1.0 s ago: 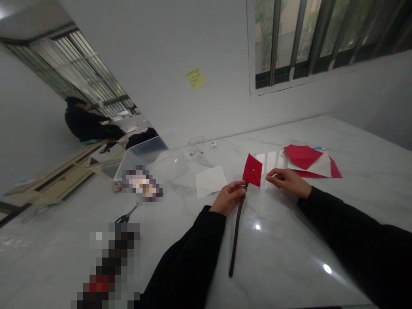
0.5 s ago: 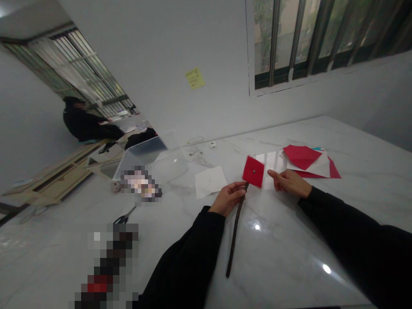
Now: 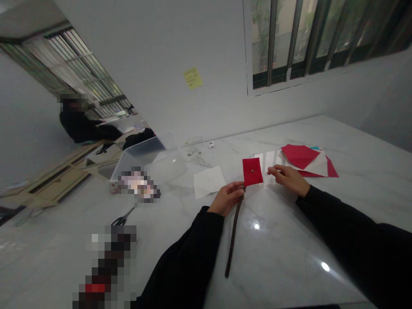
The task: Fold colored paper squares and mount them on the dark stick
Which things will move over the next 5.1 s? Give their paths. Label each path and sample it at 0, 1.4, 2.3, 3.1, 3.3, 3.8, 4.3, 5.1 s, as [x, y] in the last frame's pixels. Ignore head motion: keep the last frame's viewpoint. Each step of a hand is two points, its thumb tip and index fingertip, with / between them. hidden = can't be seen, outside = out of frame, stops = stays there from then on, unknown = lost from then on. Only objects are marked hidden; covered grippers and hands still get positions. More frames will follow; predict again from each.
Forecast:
right hand: [269, 168]/[270, 175] [264, 180]/[272, 190] [265, 179]/[268, 184] [266, 173]/[264, 168] [266, 172]/[265, 169] [263, 178]/[268, 187] [264, 177]/[261, 173] [267, 198]/[270, 205]

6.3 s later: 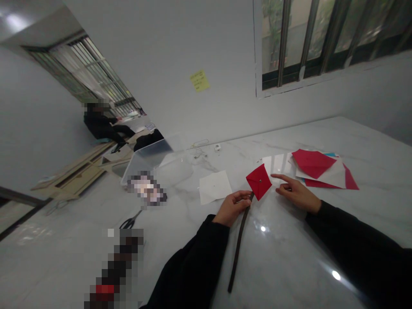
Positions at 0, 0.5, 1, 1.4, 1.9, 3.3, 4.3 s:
right hand: [276, 188]/[271, 176] [271, 200]/[279, 213] [274, 186]/[275, 186] [286, 229]/[281, 240] [276, 187]/[272, 188] [277, 185]/[276, 169] [272, 200]/[279, 211]

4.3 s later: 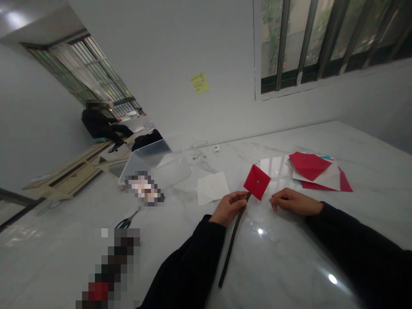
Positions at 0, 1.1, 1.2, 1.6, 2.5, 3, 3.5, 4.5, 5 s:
right hand: [269, 201]/[275, 213] [280, 209]/[277, 215] [279, 195]/[274, 196] [280, 189]/[270, 179] [277, 190]/[271, 180] [274, 193]/[270, 171] [272, 190]/[269, 180] [272, 187]/[273, 172] [270, 193]/[277, 205]

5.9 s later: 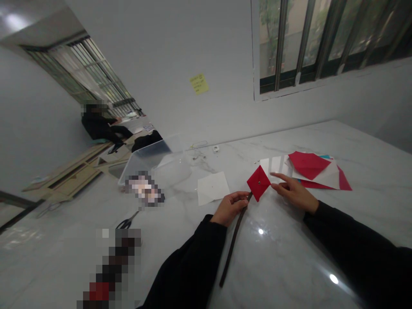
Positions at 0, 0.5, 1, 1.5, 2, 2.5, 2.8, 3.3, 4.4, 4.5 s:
red folded paper square: [259, 183] [257, 181] [259, 183] [255, 180] [255, 180] [255, 179] [255, 179] [255, 180] [250, 172] [255, 168]
long dark stick: [233, 239] [234, 240] [233, 240] [234, 240] [238, 238] [239, 238] [238, 237] [236, 238] [234, 244] [245, 236]
left hand: [250, 203]/[250, 195] [249, 203]/[249, 194] [249, 203]/[250, 194] [248, 201]/[248, 192] [249, 200]/[248, 191] [249, 200]/[248, 191] [248, 200]/[248, 191] [248, 201]/[248, 192] [250, 194]/[250, 186] [256, 189]/[255, 182]
right hand: [272, 184]/[271, 186] [273, 183]/[270, 180] [272, 185]/[270, 178] [270, 187]/[270, 191] [269, 191]/[271, 196] [270, 193]/[270, 199] [269, 191]/[272, 201] [273, 182]/[280, 168] [262, 194]/[263, 204] [256, 200]/[257, 210]

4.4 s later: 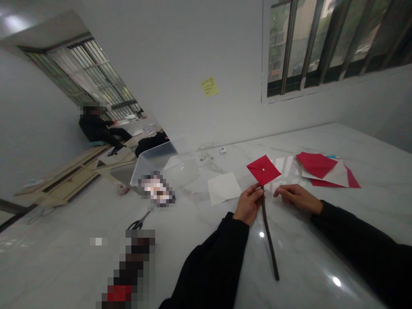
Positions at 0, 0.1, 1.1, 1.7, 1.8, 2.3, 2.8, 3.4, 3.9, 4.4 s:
red folded paper square: [263, 170] [268, 166] [264, 182] [266, 184] [267, 183] [270, 179] [272, 184] [264, 179] stops
long dark stick: [268, 233] [276, 226] [293, 247] [294, 246] [292, 246] [307, 242] stops
left hand: [265, 191]/[263, 184] [271, 186]/[268, 179] [265, 184]/[264, 182] [267, 185]/[264, 180] [267, 185]/[264, 180] [269, 184]/[266, 177] [273, 191]/[263, 176] [259, 184]/[252, 174] [253, 180]/[251, 174] [253, 181]/[253, 175]
right hand: [277, 190]/[277, 201] [272, 196]/[271, 206] [271, 200]/[265, 203] [275, 189]/[275, 193] [275, 187]/[275, 192] [279, 183]/[280, 188] [280, 186]/[287, 195] [291, 189]/[283, 190] [294, 182]/[287, 181] [286, 189]/[285, 187]

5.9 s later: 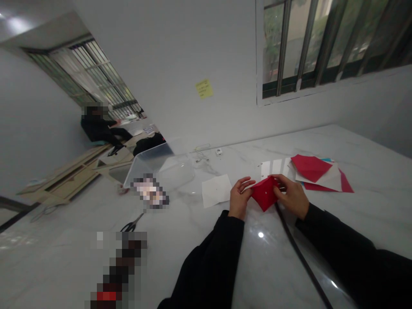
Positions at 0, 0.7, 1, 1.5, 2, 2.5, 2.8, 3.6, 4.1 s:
red folded paper square: [265, 193] [269, 186] [261, 182] [262, 180] [261, 181] [257, 183] [257, 187] [215, 188] [215, 191]
left hand: [255, 190]/[250, 180] [256, 190]/[254, 181] [249, 184]/[243, 174] [247, 183]/[242, 172] [245, 182]/[240, 172] [243, 182]/[240, 172] [246, 183]/[252, 181] [236, 195]/[230, 183] [252, 197]/[256, 198]
right hand: [275, 187]/[269, 178] [278, 178]/[284, 170] [274, 183]/[279, 165] [275, 181]/[270, 174] [274, 184]/[270, 177] [274, 188]/[267, 179] [274, 189]/[266, 179] [281, 180]/[277, 178] [299, 173]/[299, 162]

